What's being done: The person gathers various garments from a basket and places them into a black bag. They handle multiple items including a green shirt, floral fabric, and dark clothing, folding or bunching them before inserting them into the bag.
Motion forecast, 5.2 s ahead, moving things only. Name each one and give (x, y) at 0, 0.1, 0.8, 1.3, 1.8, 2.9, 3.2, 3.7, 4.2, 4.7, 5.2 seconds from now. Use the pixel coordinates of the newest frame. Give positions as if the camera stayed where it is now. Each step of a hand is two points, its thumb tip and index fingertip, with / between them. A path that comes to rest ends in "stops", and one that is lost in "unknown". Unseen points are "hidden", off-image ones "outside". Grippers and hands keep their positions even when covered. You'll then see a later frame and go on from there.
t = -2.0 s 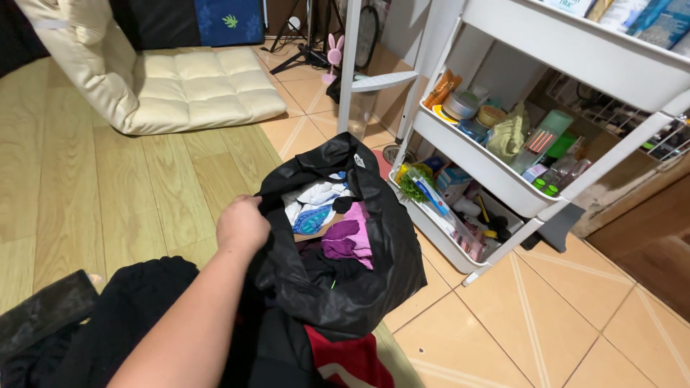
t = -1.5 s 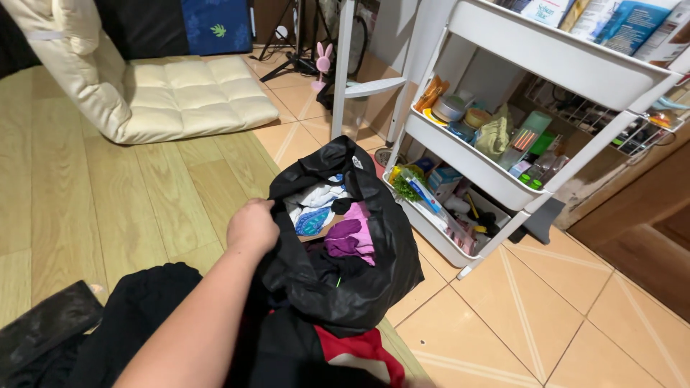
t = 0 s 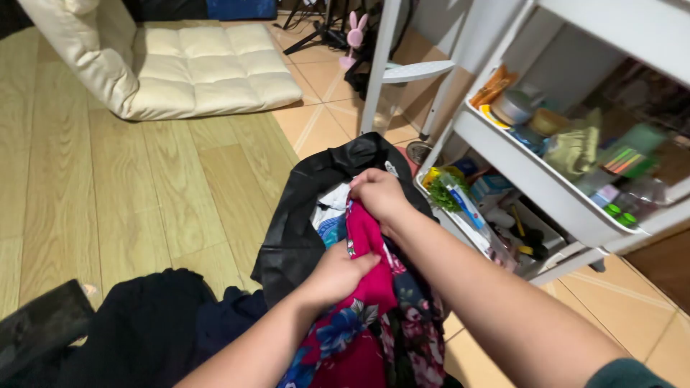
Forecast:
black bag: (329, 221) (329, 221) (329, 221) (329, 221) (329, 221) (329, 221) (329, 221) (329, 221) (358, 238) (356, 236) (357, 245)
pink garment with blue flowers: (350, 296) (350, 295) (305, 229) (309, 290) (313, 281) (358, 188) (365, 177) (355, 245) (354, 217) (356, 219) (386, 221)
dark garment with pink roses: (415, 329) (397, 310) (309, 249) (392, 352) (409, 355) outside outside outside outside stops
left hand: (377, 259)/(383, 250) (364, 241)/(368, 242) (302, 140)/(309, 135) (357, 238)/(326, 190) (320, 215)/(325, 206) (349, 168)/(352, 159) (353, 162)/(355, 149) (382, 257)/(370, 203) (377, 252)/(377, 231) (382, 278)/(359, 219) (416, 253)/(407, 228)
right hand: (359, 191)/(358, 185) (352, 199)/(350, 195) (338, 278)/(329, 253) (357, 276)/(347, 204) (410, 351)/(401, 356) (380, 293)/(378, 242) (383, 260)/(377, 239) (393, 242)/(381, 240) (372, 294)/(377, 297) (418, 284)/(406, 232) (457, 233)/(446, 222)

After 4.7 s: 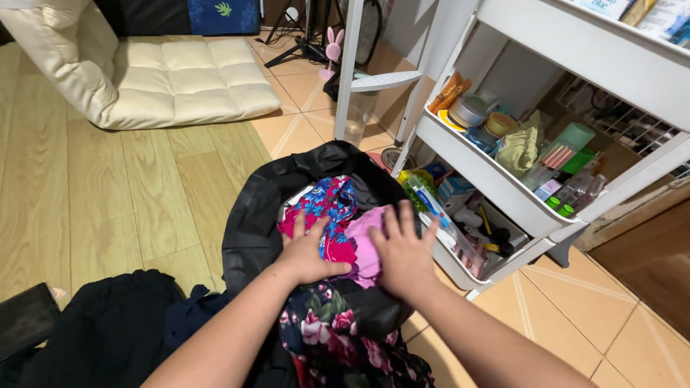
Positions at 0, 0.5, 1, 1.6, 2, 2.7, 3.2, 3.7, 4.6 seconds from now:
black bag: (321, 232) (322, 239) (321, 232) (321, 232) (350, 218) (350, 218) (379, 279) (334, 265) (327, 258)
pink garment with blue flowers: (321, 216) (348, 216) (310, 229) stops
dark garment with pink roses: (340, 345) (340, 345) (340, 345) outside (224, 365) (287, 306) (302, 275) (363, 236) (353, 265)
left hand: (348, 272)/(327, 217) (381, 248)/(375, 225) (384, 366)/(375, 336) (346, 284)/(340, 267) (233, 137)/(243, 136) (316, 251)/(268, 163) (309, 180)/(295, 157) (343, 166)/(300, 134) (331, 303)/(340, 223)
right hand: (380, 275)/(368, 227) (414, 226)/(403, 215) (389, 248)/(381, 241) (372, 270)/(364, 256) (299, 214)/(283, 221) (336, 113)/(315, 114) (350, 221)/(351, 222) (400, 215)/(402, 205) (399, 241)/(381, 212)

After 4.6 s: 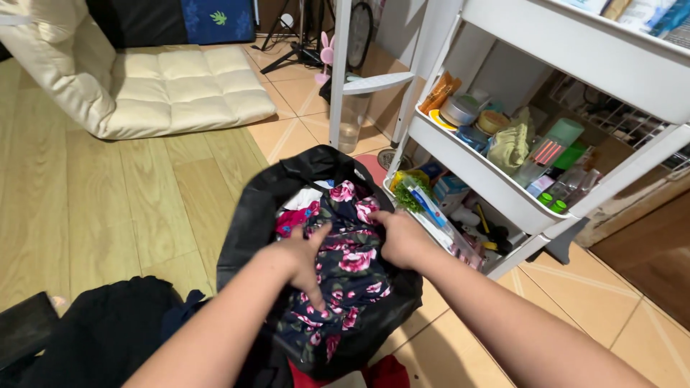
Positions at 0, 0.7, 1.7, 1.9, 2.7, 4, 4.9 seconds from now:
dark garment with pink roses: (340, 264) (339, 258) outside stops
black garment with round logo: hidden hidden hidden hidden outside outside (12, 345)
left hand: (324, 303)/(332, 223) (333, 264)/(330, 219) (182, 381)/(193, 324) outside/(180, 321) (1, 287)/outside outside/(182, 326) outside
right hand: (391, 240)/(373, 212) (354, 273)/(338, 237) (212, 317)/(205, 296) (219, 287)/(218, 262) outside (257, 339)/(241, 325) (182, 269)/(183, 259)

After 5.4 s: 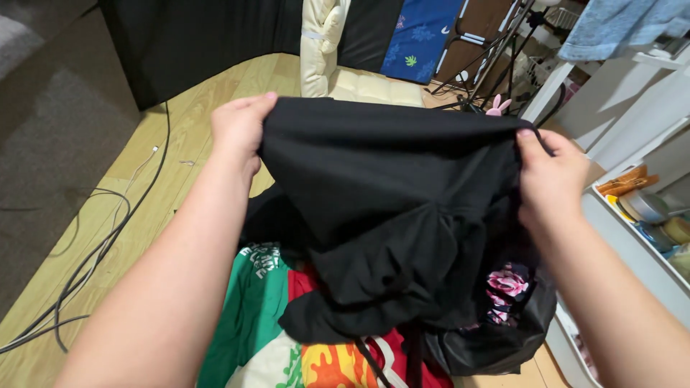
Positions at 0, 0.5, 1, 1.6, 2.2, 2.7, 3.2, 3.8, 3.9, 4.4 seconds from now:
black garment with round logo: (394, 216) (433, 248) (372, 229) (369, 234) (371, 234) (368, 234) (394, 234) (411, 239) (421, 237) outside
left hand: (271, 94)/(272, 97) (416, 236)/(408, 167) (364, 131)/(373, 134) (300, 137)/(308, 137) (316, 136)/(324, 135) (327, 136)/(336, 131) (416, 137)/(421, 119) (397, 185)/(387, 164) (398, 207)/(388, 172) (614, 285)/(632, 197)
right hand: (526, 130)/(517, 134) (524, 117)/(508, 114) (428, 235)/(443, 174) (478, 203)/(466, 186) (466, 210)/(456, 192) (469, 216)/(458, 196) (437, 186)/(445, 162) (428, 213)/(437, 182) (439, 205)/(448, 170) outside

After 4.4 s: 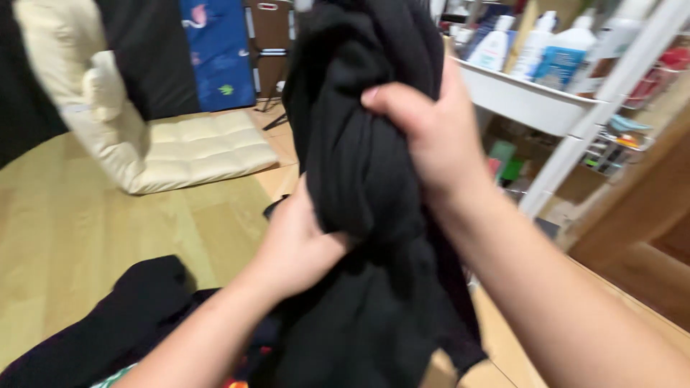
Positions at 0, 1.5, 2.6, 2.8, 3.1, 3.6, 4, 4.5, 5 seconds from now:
black garment with round logo: (367, 205) (443, 310) stops
yellow and orange patterned cloth: outside outside (209, 314) (240, 251) (310, 218) (282, 278) stops
cream tote bag with green print: outside outside outside outside outside outside outside (204, 341) (251, 228)
left hand: (365, 236)/(349, 163) (171, 377)/(162, 355) (220, 309)/(233, 292) (252, 248)/(260, 232) (290, 262)/(284, 236) outside outside (224, 290)/(224, 261) (269, 241)/(243, 199)
right hand: (380, 96)/(381, 31) outside/(202, 383) (237, 253)/(249, 229) (253, 234)/(270, 183) (323, 223)/(311, 193) (283, 352)/(263, 315) (269, 382)/(250, 347) (239, 317)/(240, 296) (292, 209)/(273, 201)

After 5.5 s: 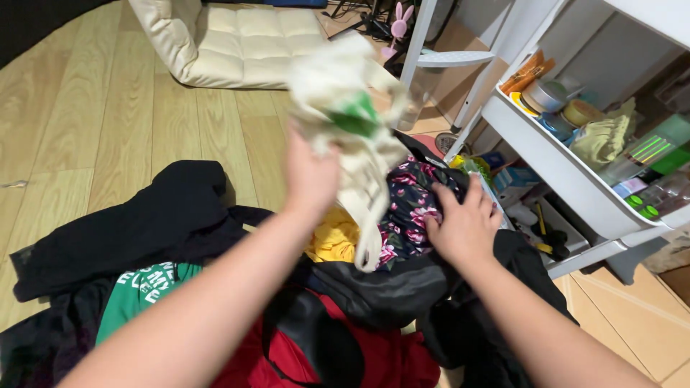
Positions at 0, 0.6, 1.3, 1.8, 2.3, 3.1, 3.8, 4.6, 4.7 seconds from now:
black bag: (394, 242) (398, 227) (420, 217) (396, 227) (387, 235) (387, 219) (386, 234) stops
yellow and orange patterned cloth: (332, 237) (332, 237) (332, 237) (305, 235) (346, 167) (394, 246) (390, 220) stops
cream tote bag with green print: (347, 129) (443, 199) (432, 197) (423, 200) stops
left hand: (333, 148)/(311, 107) (418, 252)/(436, 208) (435, 270)/(453, 240) (291, 248)/(272, 228) (360, 189)/(354, 173) (436, 305)/(440, 288) (269, 264)/(264, 244) (152, 380)/(148, 314) (149, 378)/(139, 313)
right hand: (426, 220)/(436, 188) (456, 200)/(472, 182) (441, 223)/(434, 187) (435, 242)/(425, 212) (461, 232)/(456, 204) (425, 273)/(411, 257) (316, 298)/(329, 254) (245, 346)/(251, 279) (224, 368)/(212, 310)

